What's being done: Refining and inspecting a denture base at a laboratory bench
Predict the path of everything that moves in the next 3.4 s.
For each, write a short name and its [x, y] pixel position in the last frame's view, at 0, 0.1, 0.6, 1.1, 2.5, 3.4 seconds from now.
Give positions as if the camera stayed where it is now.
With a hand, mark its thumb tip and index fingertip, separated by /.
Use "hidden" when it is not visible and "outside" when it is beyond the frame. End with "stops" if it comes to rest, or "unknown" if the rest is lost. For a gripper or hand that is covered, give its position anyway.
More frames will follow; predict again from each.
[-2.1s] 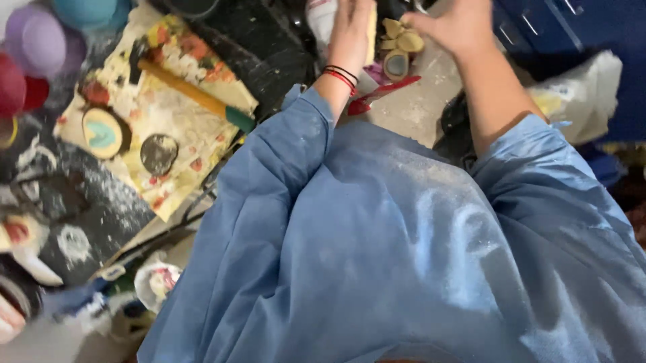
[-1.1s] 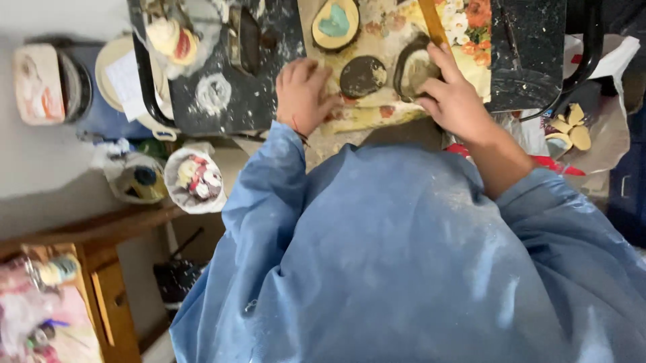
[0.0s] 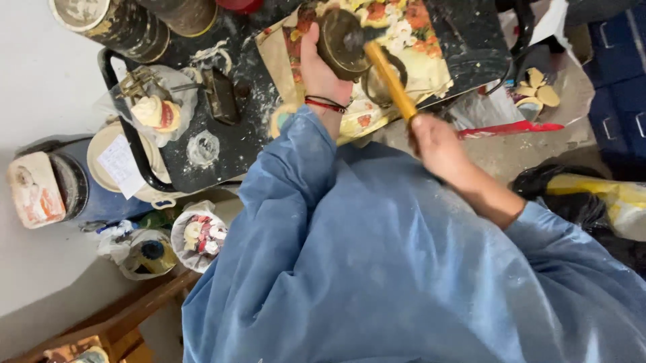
wooden-handled hammer with green grip: [390, 81] [405, 67] [385, 88] [424, 55] [481, 41] [481, 41]
brass flask base: [343, 43] [347, 49] [339, 53] [325, 49] [358, 44] [323, 57]
plaster mold with teal imprint: hidden hidden hidden hidden [471, 105] [524, 91]
left hand: [311, 30]/[334, 15] [316, 32]/[337, 13] [310, 37]/[330, 21] [295, 44]/[309, 29] [513, 107]/[525, 63] [330, 60]/[305, 58]
right hand: [431, 116]/[421, 124] [439, 107]/[427, 129] [418, 127]/[412, 134] [423, 112]/[412, 131] [549, 86]/[502, 62] [467, 120]/[460, 115]

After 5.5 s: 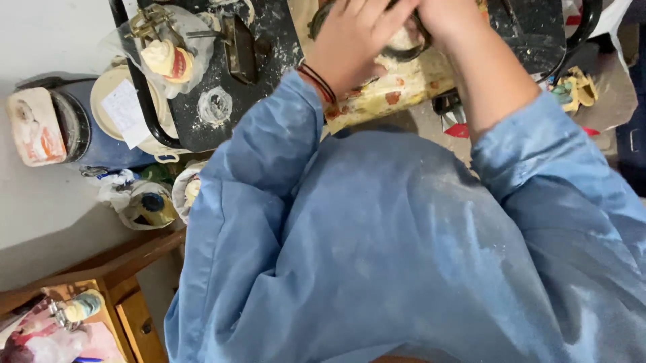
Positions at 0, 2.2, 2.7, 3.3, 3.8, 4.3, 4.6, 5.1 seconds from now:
brass flask ring: [402, 40] [351, 36] [354, 32] [358, 26] [352, 33] [336, 28] [346, 26] [346, 26]
round brass flask lid: hidden [349, 26] [352, 22] [355, 18] [351, 23] [335, 18] [345, 20] [345, 20]
left hand: [382, 69]/outside [344, 42]/outside unknown
right hand: outside/[416, 6] [425, 61]/[427, 34] [421, 59]/[421, 38] [436, 58]/[438, 39] [393, 64]/[408, 67] [333, 48]/outside [281, 65]/[253, 51] [237, 45]/[240, 46]

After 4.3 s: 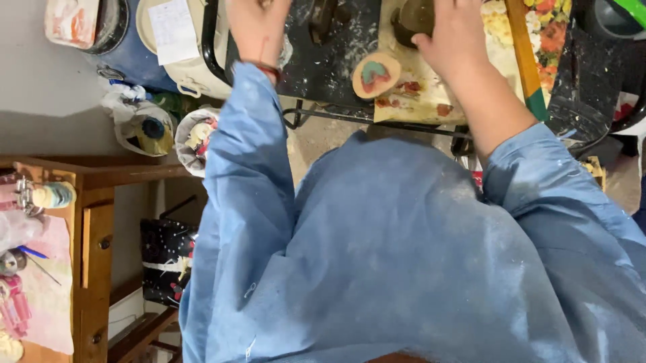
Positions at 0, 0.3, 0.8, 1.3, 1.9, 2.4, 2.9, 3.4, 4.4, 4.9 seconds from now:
brass flask ring: [414, 24] [420, 28] [420, 28] [420, 28] [420, 28] [420, 28] [403, 25] [337, 24] [317, 32] [314, 29]
round brass flask lid: [417, 14] [422, 22] [422, 22] [422, 22] [422, 22] [422, 22] [405, 19] [337, 23] [317, 31] [314, 28]
metal flask clamp with screw handle: [323, 18] [320, 10] [309, 1] [314, 0] outside [312, 2] outside [309, 5] [307, 24] [282, 5]
left hand: [310, 10]/[305, 2] [319, 4]/outside outside outside [318, 6]/outside outside outside/[309, 3] [317, 5]/[311, 7] [308, 64]/outside [310, 61]/[320, 26]
right hand: [409, 36]/outside [348, 36]/[329, 12] outside [319, 5]/[326, 0] [323, 14]/[330, 10] [340, 25]/[337, 10] [386, 47]/outside [329, 59]/outside [311, 59]/[324, 14] [270, 18]/[264, 7]

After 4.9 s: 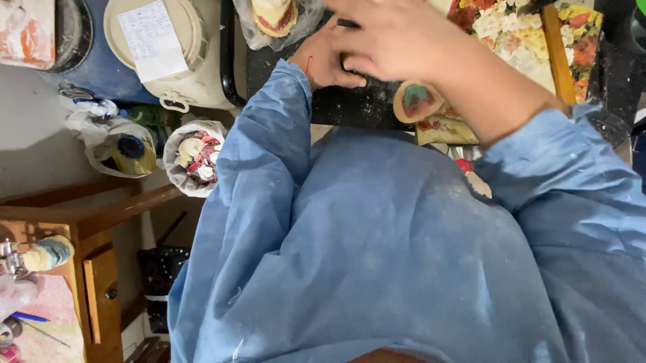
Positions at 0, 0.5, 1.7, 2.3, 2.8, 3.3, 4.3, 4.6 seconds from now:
brass flask ring: [358, 47] [353, 46] [360, 51] [348, 55] [365, 59] [359, 55] hidden hidden
round brass flask lid: [358, 45] [354, 44] [361, 49] [349, 53] [365, 57] [360, 53] hidden hidden
metal flask clamp with screw handle: [348, 30] [359, 45] [362, 57] [352, 53] [361, 57] [358, 53] hidden hidden
left hand: [363, 84]/[376, 46] [371, 86]/[373, 12] [359, 83]/[373, 15] [358, 81]/[375, 23] [361, 85]/[366, 21] [349, 90]/[372, 21] unknown
right hand: [347, 51]/[342, 41] [354, 86]/[382, 80] [356, 56]/[379, 46] [348, 72]/[337, 43] [365, 24]/[322, 27] [395, 60]/[379, 46] unknown

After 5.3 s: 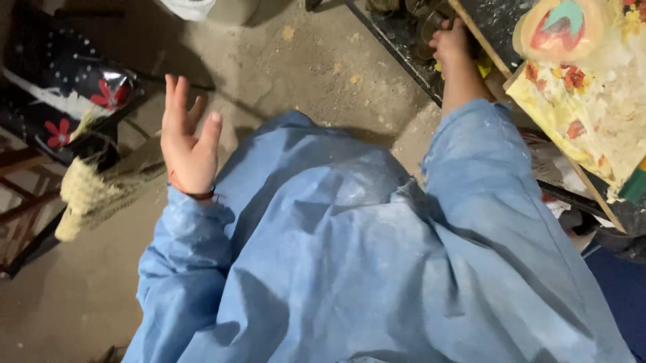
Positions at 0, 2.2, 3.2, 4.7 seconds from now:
plaster cast with pink and teal denture base: [558, 27] [563, 51] outside outside
small plaster knife: hidden hidden [623, 172] [632, 117]
left hand: [213, 115]/[182, 83] [543, 36]/outside outside outside
right hand: [441, 37]/[440, 28] [638, 185]/outside [612, 192]/[615, 184] [614, 153]/[615, 153]

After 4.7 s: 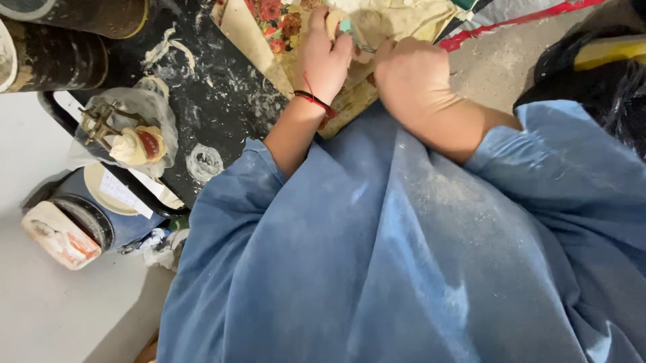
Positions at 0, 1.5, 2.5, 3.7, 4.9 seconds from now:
small plaster knife: [367, 49] [380, 30] hidden hidden hidden
left hand: [344, 38]/[336, 15] [339, 34]/outside [328, 11]/[330, 26] [329, 10]/[335, 26] [331, 6]/[331, 20]
right hand: [397, 61]/[396, 62] [396, 32]/[415, 41] [410, 29]/[405, 33] [401, 50]/[407, 45] [393, 27]/[400, 26]

